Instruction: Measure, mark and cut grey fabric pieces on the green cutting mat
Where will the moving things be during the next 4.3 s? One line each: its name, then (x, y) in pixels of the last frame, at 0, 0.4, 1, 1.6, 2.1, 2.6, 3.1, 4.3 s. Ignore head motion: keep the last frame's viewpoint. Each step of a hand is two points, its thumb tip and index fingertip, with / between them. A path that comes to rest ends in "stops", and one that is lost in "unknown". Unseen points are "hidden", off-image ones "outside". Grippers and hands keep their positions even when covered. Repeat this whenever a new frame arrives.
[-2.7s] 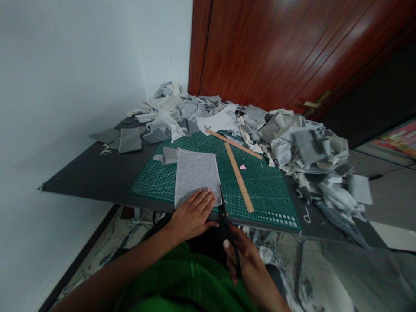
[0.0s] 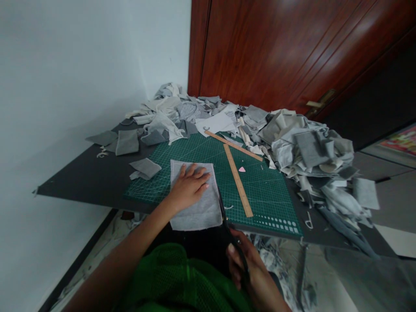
left hand: (206, 185)/(212, 177) (205, 185)/(211, 176) (205, 184)/(211, 176) (206, 185)/(211, 177) (206, 185)/(211, 177) (206, 185)/(210, 177) (206, 185)/(211, 177) (210, 193)/(214, 178)
right hand: (229, 243)/(227, 231) (226, 247)/(225, 234) (226, 245)/(225, 235) (226, 247)/(226, 236) (225, 250)/(225, 238) (226, 252)/(226, 239) (226, 251)/(225, 239) (232, 246)/(230, 238)

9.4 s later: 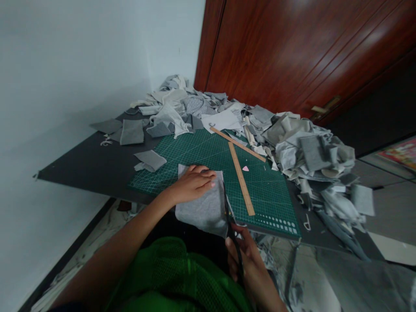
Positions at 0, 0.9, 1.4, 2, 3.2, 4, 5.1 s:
black tailor's scissors: (229, 224) (229, 224) (229, 224) (228, 223) (227, 210) stops
right hand: (227, 238)/(229, 227) (228, 239)/(227, 228) (228, 238)/(227, 228) (229, 239)/(229, 228) (224, 221)/(226, 216) stops

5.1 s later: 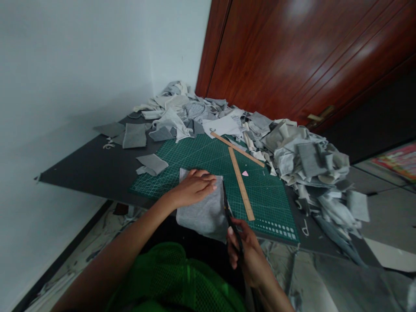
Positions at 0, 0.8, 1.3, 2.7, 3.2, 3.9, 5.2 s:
light grey rectangular fabric piece: (202, 204) (201, 203) (201, 204) (197, 190) (199, 185) (207, 175) (202, 190)
black tailor's scissors: (228, 215) (228, 209) (228, 209) (249, 221) (233, 239) (245, 209) (246, 255)
left hand: (216, 186)/(218, 186) (216, 186)/(219, 185) (215, 187)/(220, 185) (213, 205)/(218, 188) (214, 181)/(214, 173) (205, 185)/(206, 167) (231, 196)/(230, 182)
right hand: (228, 227)/(229, 222) (226, 218)/(228, 215) (226, 217)/(228, 213) (256, 232)/(250, 226) (247, 266)/(236, 251) (252, 220)/(243, 216) (259, 291)/(240, 276)

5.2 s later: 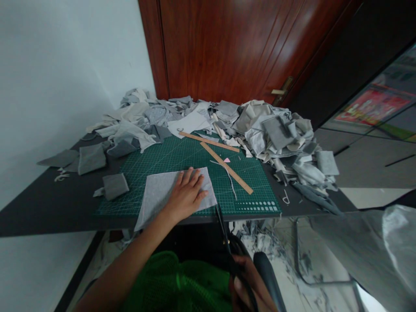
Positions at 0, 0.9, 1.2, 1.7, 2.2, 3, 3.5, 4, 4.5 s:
black tailor's scissors: (227, 244) (227, 239) (224, 232) (224, 230) (224, 231) (224, 231) (225, 232) (224, 229) (220, 220)
right hand: (236, 276)/(226, 265) (234, 265)/(230, 253) (231, 257)/(228, 246) (229, 256)/(227, 245) (228, 257)/(227, 244) (228, 257)/(227, 244) (228, 258)/(226, 245) (227, 246)/(227, 239) (223, 237)/(223, 230)

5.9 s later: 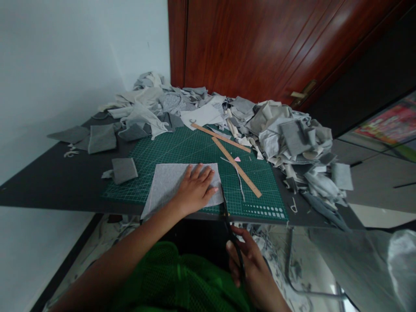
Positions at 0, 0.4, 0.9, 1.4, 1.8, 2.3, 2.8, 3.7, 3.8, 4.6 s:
black tailor's scissors: (228, 221) (228, 220) (226, 211) (226, 209) (225, 209) (225, 209) (225, 209) (224, 200) stops
right hand: (229, 240)/(228, 230) (230, 238)/(229, 231) (229, 224)/(229, 220) (226, 223)/(227, 217) (225, 223)/(227, 217) (225, 224)/(226, 218) (224, 224)/(226, 217) (223, 209)/(225, 207) stops

